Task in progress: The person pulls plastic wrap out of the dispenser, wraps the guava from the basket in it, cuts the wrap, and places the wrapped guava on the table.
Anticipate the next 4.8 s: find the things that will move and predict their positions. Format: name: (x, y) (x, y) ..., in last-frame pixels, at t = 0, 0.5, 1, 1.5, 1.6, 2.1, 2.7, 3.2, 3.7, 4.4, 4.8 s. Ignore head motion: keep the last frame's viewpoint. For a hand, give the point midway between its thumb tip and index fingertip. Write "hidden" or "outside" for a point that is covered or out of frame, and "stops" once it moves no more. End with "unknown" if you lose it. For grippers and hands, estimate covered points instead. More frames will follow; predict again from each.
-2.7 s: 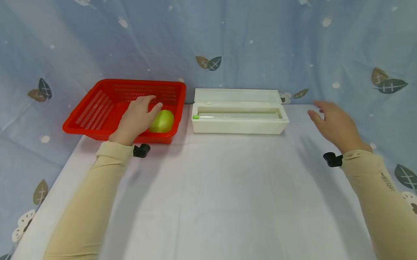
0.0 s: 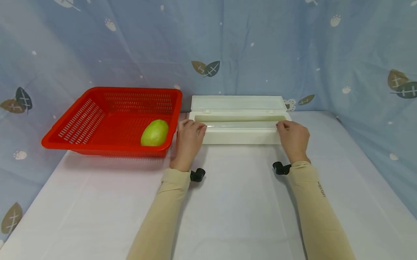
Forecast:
left hand: (204, 127) (203, 126) (203, 126) (203, 124) (203, 125) (202, 124) (205, 125) (205, 130) (205, 142) (208, 136) (206, 127)
right hand: (280, 123) (282, 120) (282, 119) (280, 121) (280, 121) (282, 120) (281, 123) (283, 129) (283, 135) (276, 137) (281, 133)

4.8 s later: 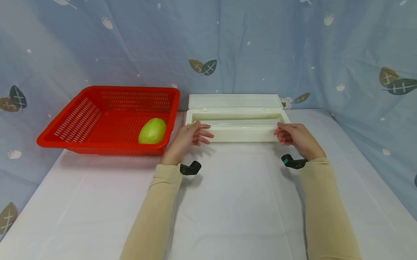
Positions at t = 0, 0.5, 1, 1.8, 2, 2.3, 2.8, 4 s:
clear plastic wrap: (239, 124) (241, 122) (241, 121) (243, 117) (242, 117) (243, 116) (243, 114) (242, 111)
left hand: (204, 124) (204, 117) (202, 115) (204, 112) (205, 112) (203, 110) (200, 107) (197, 104)
right hand: (277, 130) (283, 120) (282, 117) (288, 112) (291, 110) (293, 108) (295, 104) (298, 101)

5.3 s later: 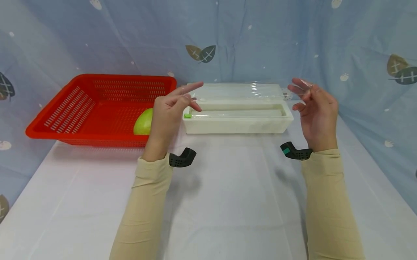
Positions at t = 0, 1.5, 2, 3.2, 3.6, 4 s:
clear plastic wrap: (245, 99) (244, 92) (246, 88) (254, 101) stops
left hand: (192, 102) (187, 101) (183, 94) (168, 92) (169, 97) (164, 91)
right hand: (309, 93) (314, 98) (321, 97) (347, 99) (356, 85) (368, 94)

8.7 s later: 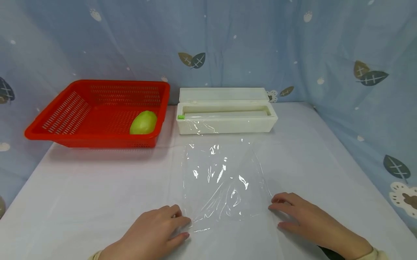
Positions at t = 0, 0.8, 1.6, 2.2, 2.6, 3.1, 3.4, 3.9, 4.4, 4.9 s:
left hand: (186, 234) (185, 234) (165, 151) (142, 109) (137, 110) (142, 119) (143, 120) stops
right hand: (276, 220) (279, 231) (273, 209) (278, 212) (279, 211) (279, 211) (278, 210) (278, 208) stops

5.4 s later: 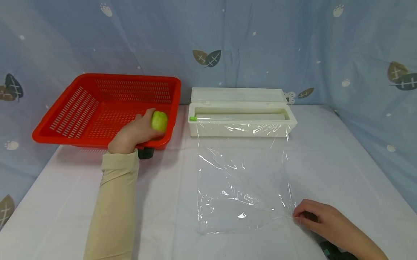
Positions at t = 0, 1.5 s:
green guava: (158, 122) (187, 104)
left hand: (156, 121) (187, 99)

